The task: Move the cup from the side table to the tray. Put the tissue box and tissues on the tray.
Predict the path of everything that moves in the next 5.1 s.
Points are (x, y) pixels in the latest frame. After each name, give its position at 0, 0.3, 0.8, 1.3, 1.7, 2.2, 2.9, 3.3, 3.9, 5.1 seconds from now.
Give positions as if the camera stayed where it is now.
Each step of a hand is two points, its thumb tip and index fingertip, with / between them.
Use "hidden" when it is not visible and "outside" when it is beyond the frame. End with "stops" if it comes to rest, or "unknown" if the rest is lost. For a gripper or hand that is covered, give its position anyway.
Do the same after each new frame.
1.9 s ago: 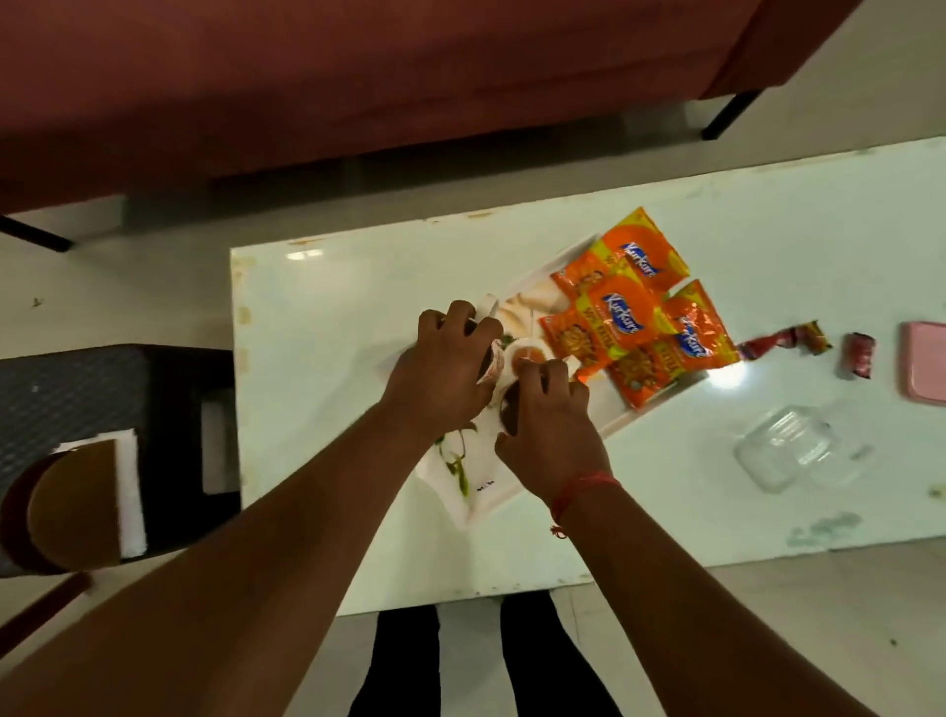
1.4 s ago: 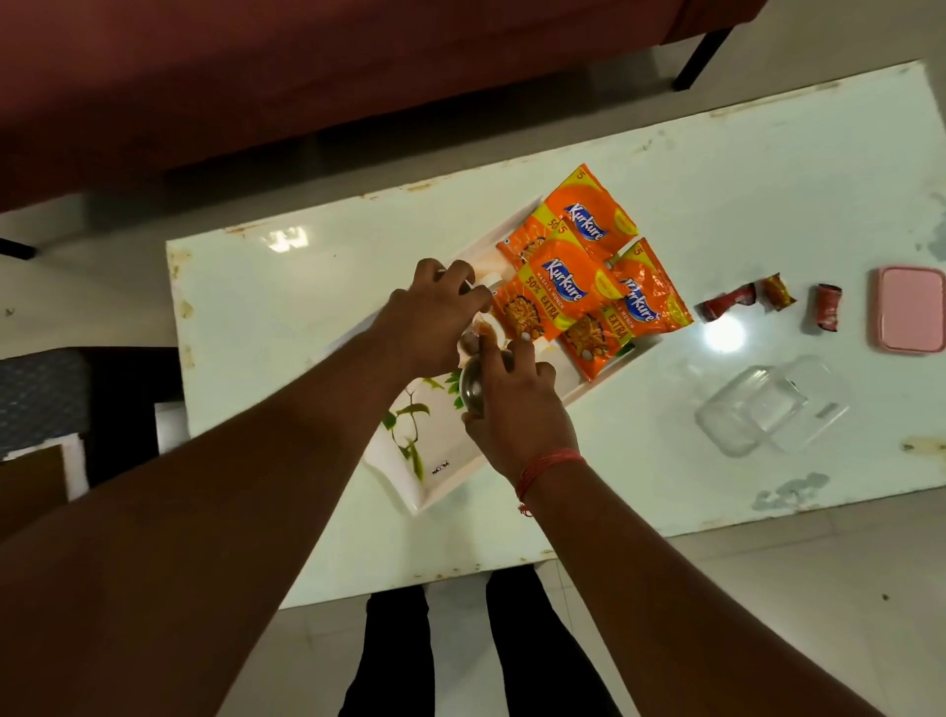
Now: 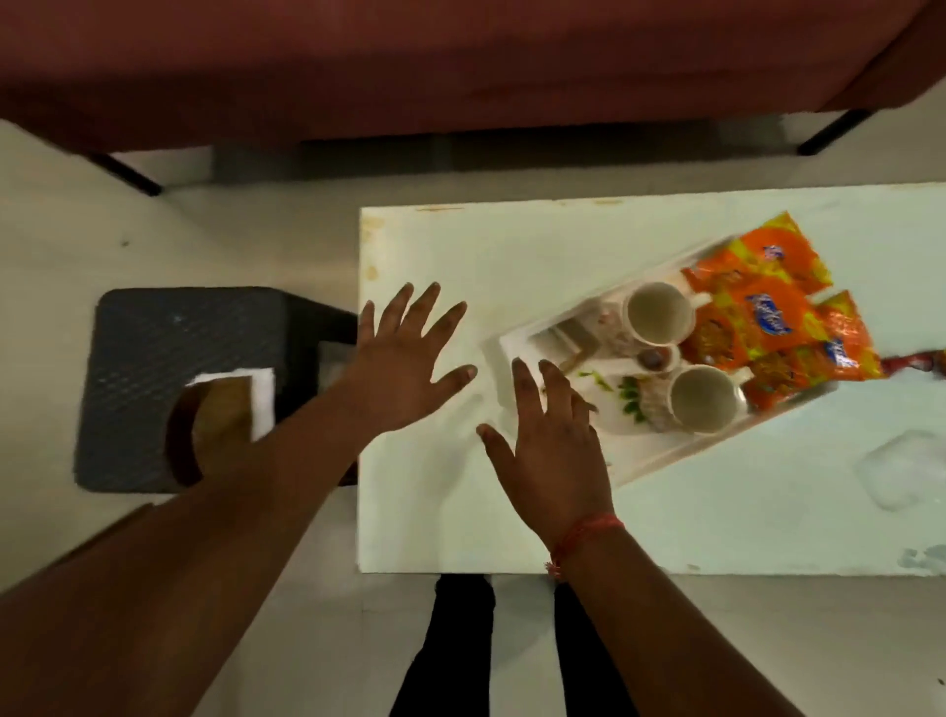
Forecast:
brown wooden tissue holder: (210, 424) (211, 427) (212, 433) (387, 410) (566, 403) (564, 386) (561, 391) (568, 399) stops
white tissues: (257, 399) (257, 399) (257, 399) (257, 399) (257, 399) (257, 399) (257, 399) (257, 399) (240, 426) (543, 446)
left hand: (472, 365)/(458, 302) (221, 357)/(193, 306) (104, 416)/(151, 412) (324, 386)/(355, 379) (553, 372)/(584, 369) (562, 373)/(588, 371) (510, 396)/(521, 388) (297, 436)/(324, 427) (207, 472)/(204, 461) (517, 435)/(518, 414)
right hand: (482, 423)/(523, 358) (254, 439)/(293, 382) (157, 469)/(178, 414) (368, 437)/(351, 409) (576, 416)/(567, 396) (575, 422)/(561, 393) (570, 435)/(577, 368) (376, 481)/(374, 416) (229, 456)/(256, 456) (577, 438)/(567, 441)

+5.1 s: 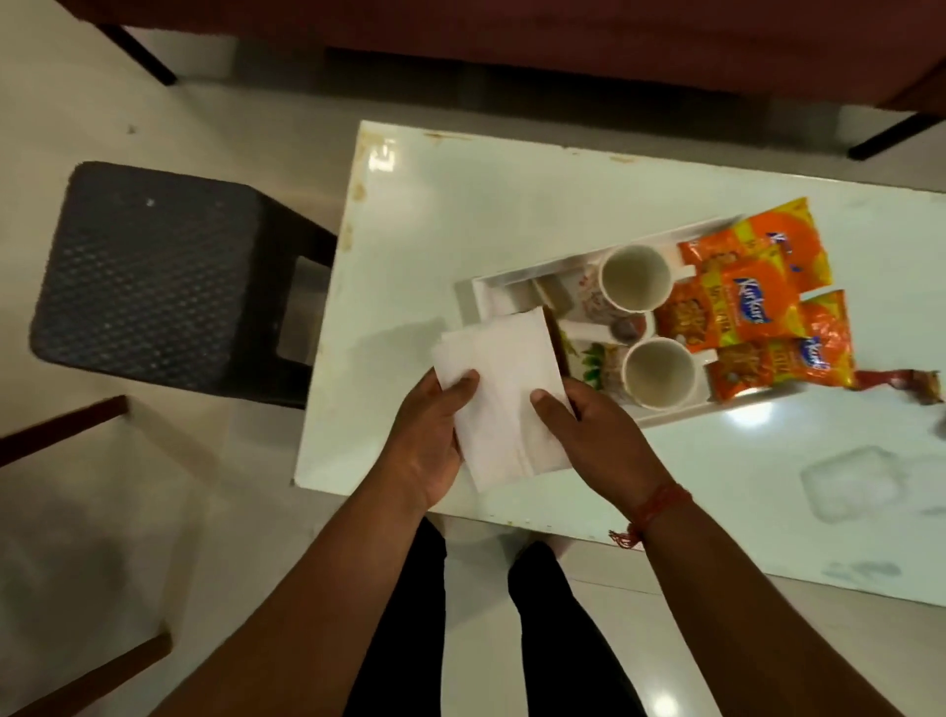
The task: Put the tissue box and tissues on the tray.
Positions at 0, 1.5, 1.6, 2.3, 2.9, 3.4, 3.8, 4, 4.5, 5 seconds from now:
white tissues: (506, 396) (468, 400) (468, 397) (535, 374) (563, 357) (553, 357) (550, 355) stops
left hand: (478, 376)/(484, 358) (467, 384)/(483, 363) (473, 384)/(481, 361) (519, 340)/(515, 309) (555, 310)/(569, 302) (522, 312)/(540, 314) (515, 310)/(536, 313) (510, 309)/(533, 310) (515, 312)/(544, 312) (505, 311)/(530, 284)
right hand: (536, 390)/(527, 393) (488, 418)/(496, 388) (486, 415)/(497, 385) (556, 417)/(568, 404) (562, 400)/(579, 387) (557, 401)/(574, 382) (557, 395)/(574, 380) (558, 396)/(574, 384) (555, 407)/(563, 395) (565, 404)/(577, 393)

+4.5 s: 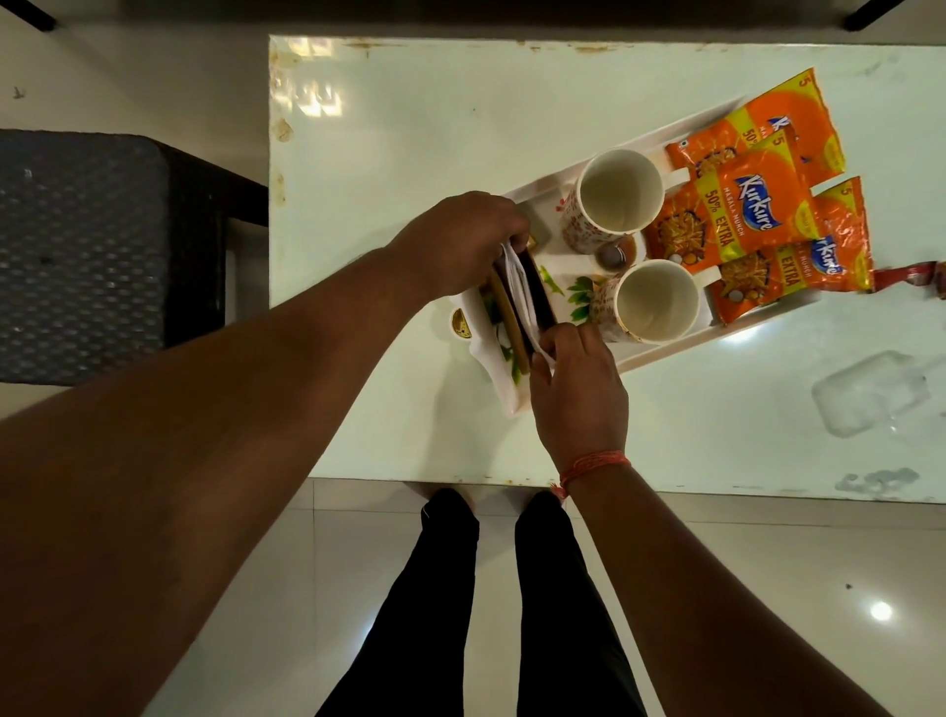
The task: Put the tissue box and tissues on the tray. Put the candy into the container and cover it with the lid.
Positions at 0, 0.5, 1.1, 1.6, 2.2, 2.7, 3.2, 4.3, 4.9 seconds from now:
white tissues: (522, 300) (519, 298) (556, 230) stops
white serving tray: (624, 259) (624, 259) (624, 259) (624, 259) (624, 259) (647, 244) (664, 240) (654, 242) (654, 242)
left hand: (480, 252)/(513, 248) (467, 252)/(491, 216) (461, 308)/(448, 288) (460, 307)/(450, 302) (445, 291)/(471, 305) (467, 224)/(487, 243) (492, 193)/(508, 219) (586, 181)/(526, 161) outside
right hand: (537, 355)/(544, 341) (547, 350)/(560, 337) (802, 230)/(815, 224) (836, 151)/(853, 153) (904, 91)/(823, 169) (945, 128)/(848, 193) outside/(862, 206) (908, 193)/(935, 188) outside

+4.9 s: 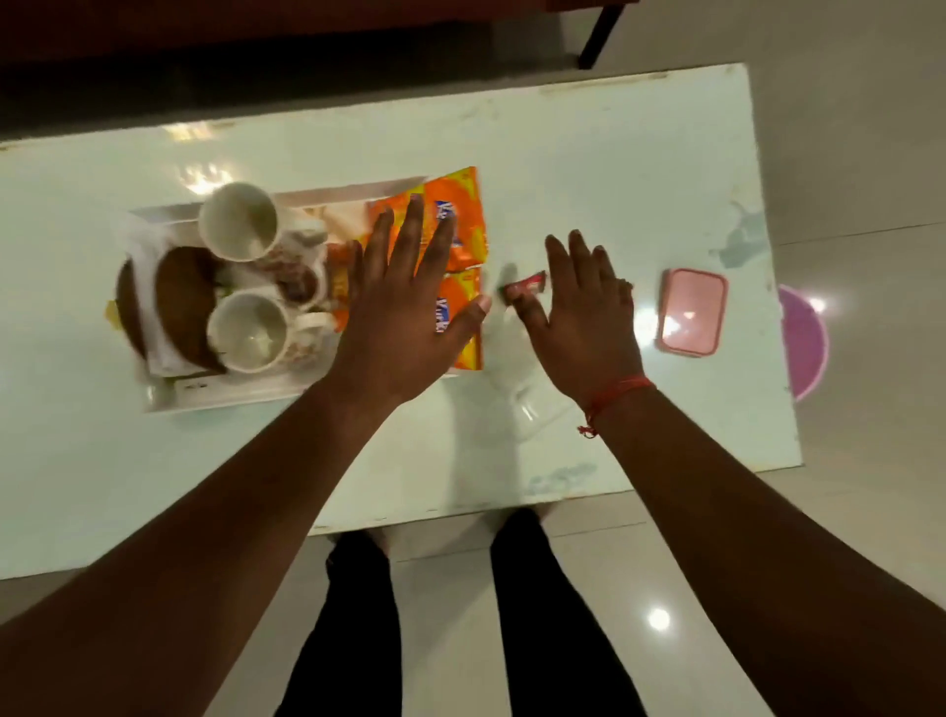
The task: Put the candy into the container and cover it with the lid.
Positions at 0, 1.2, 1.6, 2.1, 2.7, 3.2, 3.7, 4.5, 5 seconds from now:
slim red wrapped candy: (523, 287) (574, 336) (559, 390) (559, 390) (559, 390) (559, 390) (559, 390) hidden hidden
gold wrapped candy: (582, 279) (582, 279) (582, 279) (579, 279) (614, 391) (614, 391) (614, 391) hidden hidden
dark red wrapped candy: hidden (632, 342) (616, 379) (616, 379) (616, 379) (616, 379) (616, 379) hidden hidden
pink lid: (692, 312) (692, 312) (692, 312) (692, 312) (692, 312) (683, 300) (594, 319) (576, 385) (574, 391)
left hand: (481, 296)/(447, 216) (598, 338)/(584, 325) (584, 363)/(572, 334) (571, 323)/(559, 305) (562, 353)/(555, 332) (565, 324)/(561, 311) (588, 309)/(582, 306) (570, 347)/(576, 331) (558, 369)/(569, 340)
right hand: (517, 286)/(556, 239) (624, 354)/(624, 343) (619, 341)/(622, 316) (587, 286)/(583, 265) (614, 361)/(633, 319) (653, 322)/(700, 279) (615, 317)/(616, 293) (611, 404)/(626, 389) (611, 403)/(627, 381)

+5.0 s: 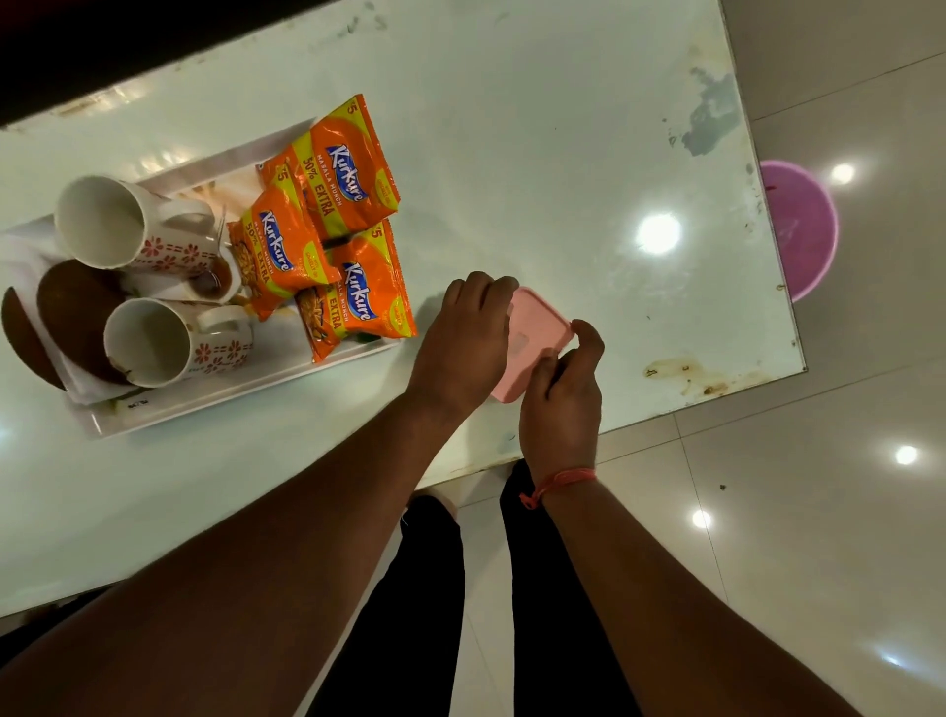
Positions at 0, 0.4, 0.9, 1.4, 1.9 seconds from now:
clear plastic container: (510, 355) (513, 357) (519, 358) (528, 338) (478, 201)
pink lid: (520, 342) (524, 345) (527, 348) (531, 325) (475, 188)
left hand: (497, 321)/(503, 286) (499, 324)/(510, 291) (498, 328)/(513, 291) (511, 309)/(503, 281) (468, 199)/(446, 171)
right hand: (555, 350)/(572, 322) (555, 354)/(571, 332) (556, 344)/(572, 326) (571, 313)/(581, 292) (522, 193)/(500, 161)

